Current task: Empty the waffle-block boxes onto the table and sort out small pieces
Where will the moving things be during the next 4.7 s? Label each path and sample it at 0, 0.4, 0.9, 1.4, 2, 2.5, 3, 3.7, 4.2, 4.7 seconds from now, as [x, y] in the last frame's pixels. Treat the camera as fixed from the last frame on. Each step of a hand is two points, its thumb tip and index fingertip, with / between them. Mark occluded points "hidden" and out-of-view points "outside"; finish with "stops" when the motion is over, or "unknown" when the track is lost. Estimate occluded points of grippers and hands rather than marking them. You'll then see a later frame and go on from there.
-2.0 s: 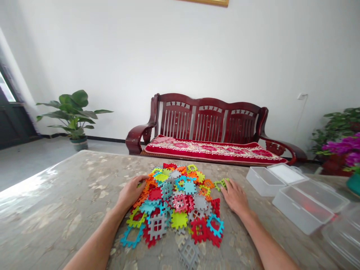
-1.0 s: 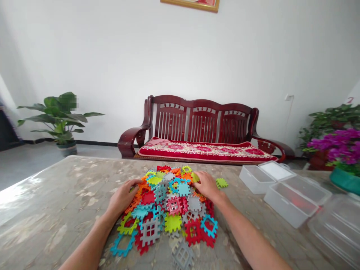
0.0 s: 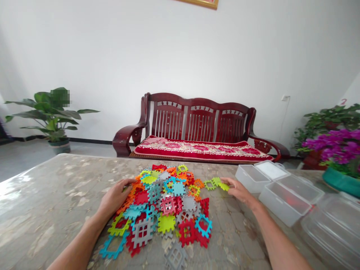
lime green window waffle piece: [210, 184] [211, 185] [211, 180] [218, 180] [220, 181] [220, 180] [223, 181] [221, 181] [223, 181] [228, 181]
lime green solid waffle piece: [222, 184] [224, 197] [224, 197] [224, 197] [224, 197] [224, 197] [223, 197] [215, 187] stops
right hand: [230, 192]/[219, 179] [213, 192]/[207, 178] [212, 185]/[208, 174] [223, 186]/[214, 172] [222, 187]/[216, 173] [220, 184]/[216, 177] [223, 192]/[219, 184] [222, 185]/[219, 180] [222, 187]/[219, 180] [229, 186]/[224, 181]

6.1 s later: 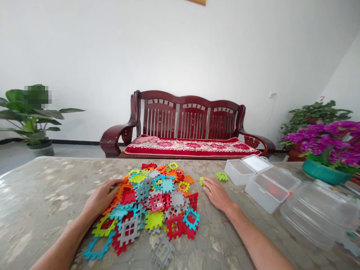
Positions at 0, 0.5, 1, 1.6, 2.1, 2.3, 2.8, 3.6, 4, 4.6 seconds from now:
orange open-frame waffle piece: hidden hidden hidden hidden [186, 170] [198, 171] [199, 185] [203, 191] [206, 195] [206, 195]
lime green arch waffle piece: [184, 186] [184, 186] [184, 186] [184, 186] [184, 186] [184, 186] [184, 186] [184, 187] [209, 176] [210, 177]
right hand: [205, 187]/[200, 181] [206, 186]/[202, 180] [202, 187]/[198, 181] [184, 176]/[182, 165] [188, 174]/[187, 164] [200, 176]/[198, 165] [199, 187]/[195, 181] [189, 183]/[187, 178] [213, 171]/[209, 168] [215, 182]/[211, 176]

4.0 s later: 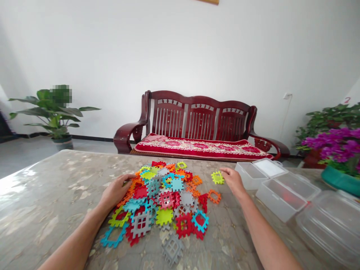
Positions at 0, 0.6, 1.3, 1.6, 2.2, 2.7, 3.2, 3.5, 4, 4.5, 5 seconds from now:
gray solid waffle piece: [187, 199] [187, 199] [187, 199] [187, 199] [187, 199] [187, 199] [187, 199] [187, 199] [187, 199] [194, 189] [206, 183]
right hand: [222, 172]/[218, 169] [224, 184]/[220, 178] [224, 181]/[219, 176] [224, 181]/[219, 173] [232, 188]/[219, 174] [225, 185]/[220, 174] [216, 181]/[213, 177] [218, 181]/[214, 179] [199, 188]/[195, 183] [192, 196]/[192, 181] [204, 187]/[204, 176]

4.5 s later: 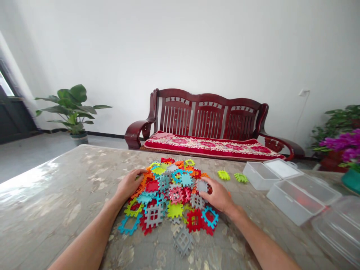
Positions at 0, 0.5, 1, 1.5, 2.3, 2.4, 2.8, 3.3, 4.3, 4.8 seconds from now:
gray solid waffle piece: [202, 186] [214, 181] hidden hidden [214, 183] [214, 183] [214, 183] [214, 183] [215, 185] [215, 187]
light blue solid waffle piece: [187, 180] [187, 180] [187, 180] [191, 181] [196, 181] stops
right hand: [201, 192]/[200, 178] [212, 185]/[213, 174] [202, 188]/[199, 181] [196, 189]/[193, 177] [214, 184]/[210, 176] [215, 187]/[211, 179] [217, 185]/[213, 181] [221, 182]/[215, 177] [218, 187]/[212, 182] [212, 180]/[209, 174]

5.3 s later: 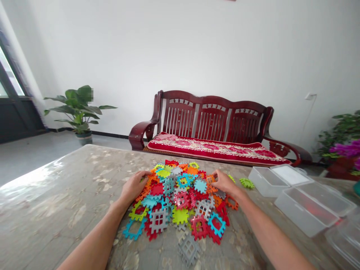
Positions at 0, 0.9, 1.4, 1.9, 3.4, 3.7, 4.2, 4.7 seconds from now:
orange window waffle piece: [223, 187] [246, 196] [254, 196] hidden [246, 188] stops

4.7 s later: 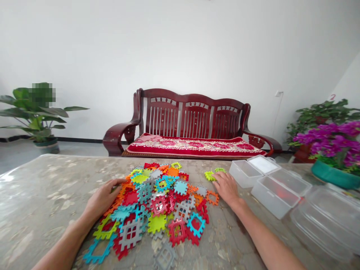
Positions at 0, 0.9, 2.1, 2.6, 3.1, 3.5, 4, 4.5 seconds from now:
orange open-frame waffle piece: [213, 198] [213, 198] [216, 185] [214, 184] hidden hidden hidden hidden
gray solid waffle piece: [202, 191] [202, 191] [202, 191] [202, 191] [202, 191] [198, 176] [196, 182] [202, 192]
small orange waffle piece: [192, 190] [192, 190] [192, 190] [192, 190] [194, 189] [203, 181] [200, 188] [199, 182]
right hand: [216, 182]/[212, 177] [213, 204]/[208, 185] [220, 189]/[216, 178] [212, 188]/[209, 182] [197, 190]/[193, 186] [212, 182]/[207, 181] [207, 186]/[204, 189] [206, 185]/[204, 187]

